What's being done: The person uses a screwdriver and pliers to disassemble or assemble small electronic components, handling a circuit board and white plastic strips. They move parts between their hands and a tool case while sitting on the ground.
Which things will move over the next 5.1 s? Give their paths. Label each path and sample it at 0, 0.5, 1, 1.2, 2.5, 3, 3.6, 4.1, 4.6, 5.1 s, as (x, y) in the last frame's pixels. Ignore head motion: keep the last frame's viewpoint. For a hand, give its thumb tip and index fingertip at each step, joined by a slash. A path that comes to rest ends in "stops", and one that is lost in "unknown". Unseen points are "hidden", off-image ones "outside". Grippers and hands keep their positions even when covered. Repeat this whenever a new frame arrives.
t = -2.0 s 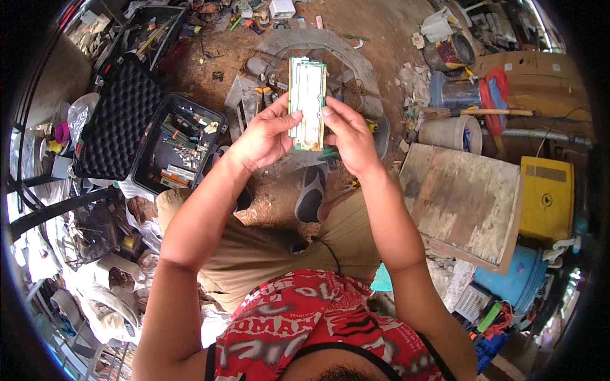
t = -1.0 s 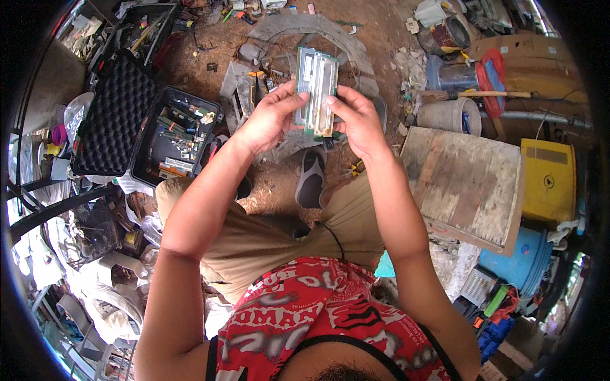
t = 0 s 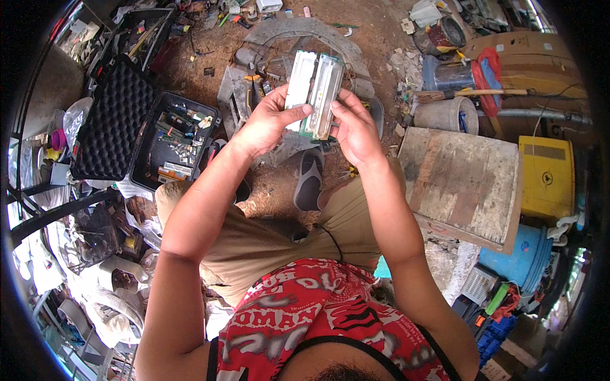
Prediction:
white RAM stick: (299, 88) (297, 88) (292, 85) (291, 82) (273, 79) (275, 79) (275, 78) (273, 78) (274, 77) (282, 82)
RAM stick with barcode label: hidden hidden (331, 103) (328, 102) (324, 110) (325, 110) (324, 111) (323, 110) (322, 110) (312, 114)
silver and green RAM stick: (326, 97) (326, 98) (344, 97) (342, 96) (334, 91) (333, 90) (333, 90) (332, 90) (333, 91) (344, 95)
left hand: (309, 108)/(314, 89) (313, 109)/(312, 88) (307, 101)/(308, 85) (305, 98)/(305, 84) (285, 87)/(290, 74) (285, 89)/(289, 74) (286, 89)/(289, 75) (285, 87)/(288, 73) (287, 88)/(291, 72) (303, 100)/(299, 82)
right hand: (334, 102)/(328, 89) (331, 106)/(324, 93) (333, 110)/(322, 103) (329, 112)/(320, 104) (341, 106)/(320, 108) (342, 106)/(321, 108) (341, 107)/(321, 110) (339, 107)/(320, 109) (338, 108)/(321, 108) (336, 107)/(325, 96)

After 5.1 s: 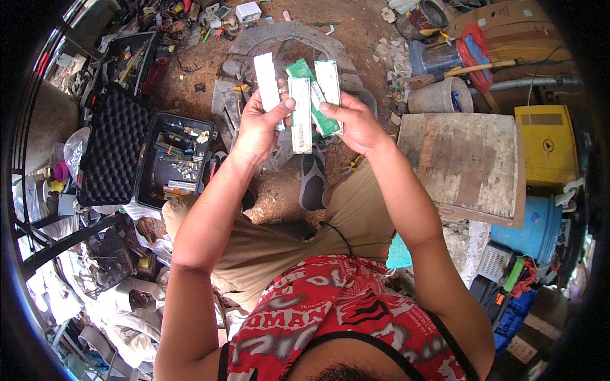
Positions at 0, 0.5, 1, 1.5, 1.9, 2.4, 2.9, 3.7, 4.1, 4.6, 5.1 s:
white RAM stick: (269, 88) (253, 87) (260, 93) (258, 94) (258, 97) (255, 93) hidden hidden hidden hidden hidden
RAM stick with barcode label: (301, 114) (284, 104) (288, 110) (288, 111) (294, 124) (290, 98) hidden hidden hidden hidden hidden
green RAM stick: (315, 99) (323, 94) (321, 96) (304, 100) (288, 103) (290, 104) hidden hidden hidden hidden hidden
silver and green RAM stick: (330, 91) (343, 93) (338, 92) (312, 95) (302, 85) (319, 78) (377, 81) (376, 108) (348, 110) (306, 132) (297, 138)
left hand: (291, 102)/(285, 85) (273, 91)/(267, 80) (276, 98)/(272, 88) (280, 100)/(273, 89) (275, 104)/(271, 90) (281, 99)/(273, 90) (116, 114)/(111, 109) (176, 177)/(176, 179) (165, 183)/(165, 181) (293, 131)/(287, 99) (283, 144)/(281, 135)
right hand: (324, 104)/(311, 95) (331, 102)/(323, 88) (324, 108)/(318, 88) (299, 123)/(304, 91) (304, 114)/(301, 94) (314, 101)/(319, 80) (375, 93)/(383, 75) (374, 114)/(381, 100) (350, 125)/(355, 107) (325, 146)/(328, 107) (313, 138)/(310, 114)

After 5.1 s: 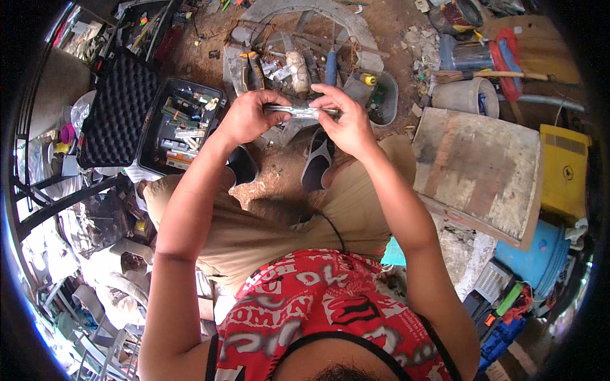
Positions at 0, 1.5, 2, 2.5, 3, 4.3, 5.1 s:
silver and green RAM stick: (301, 111) (271, 59) (298, 72) (293, 93) (298, 115) (294, 106) (291, 108)
blue-handled screwdriver: (331, 68) (340, 59) (326, 67) (310, 78) (335, 77) (356, 73) (334, 65)
left hand: (285, 117)/(285, 107) (249, 71)/(262, 61) (295, 98)/(283, 69) (285, 102)/(275, 63) (278, 113)/(283, 106) (281, 109)/(278, 102) (277, 115)/(275, 95)
right hand: (319, 113)/(318, 87) (339, 64)/(340, 53) (311, 85)/(311, 85) (314, 105)/(319, 100) (340, 108)/(332, 93) (344, 83)/(351, 61) (330, 76)/(338, 40)

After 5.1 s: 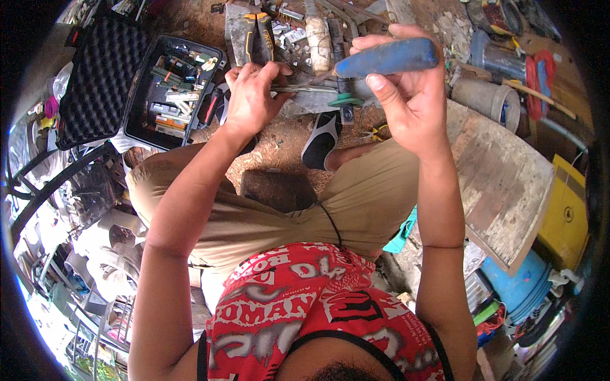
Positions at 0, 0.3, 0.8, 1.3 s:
blue-handled screwdriver: (379, 60) (373, 62) (335, 50) (328, 41)
left hand: (285, 94)/(286, 71) (287, 93)/(287, 72) (297, 90)/(290, 77) (297, 85)/(290, 70)
right hand: (371, 73)/(393, 27) (363, 75)/(383, 26) (329, 73)/outside (331, 61)/outside

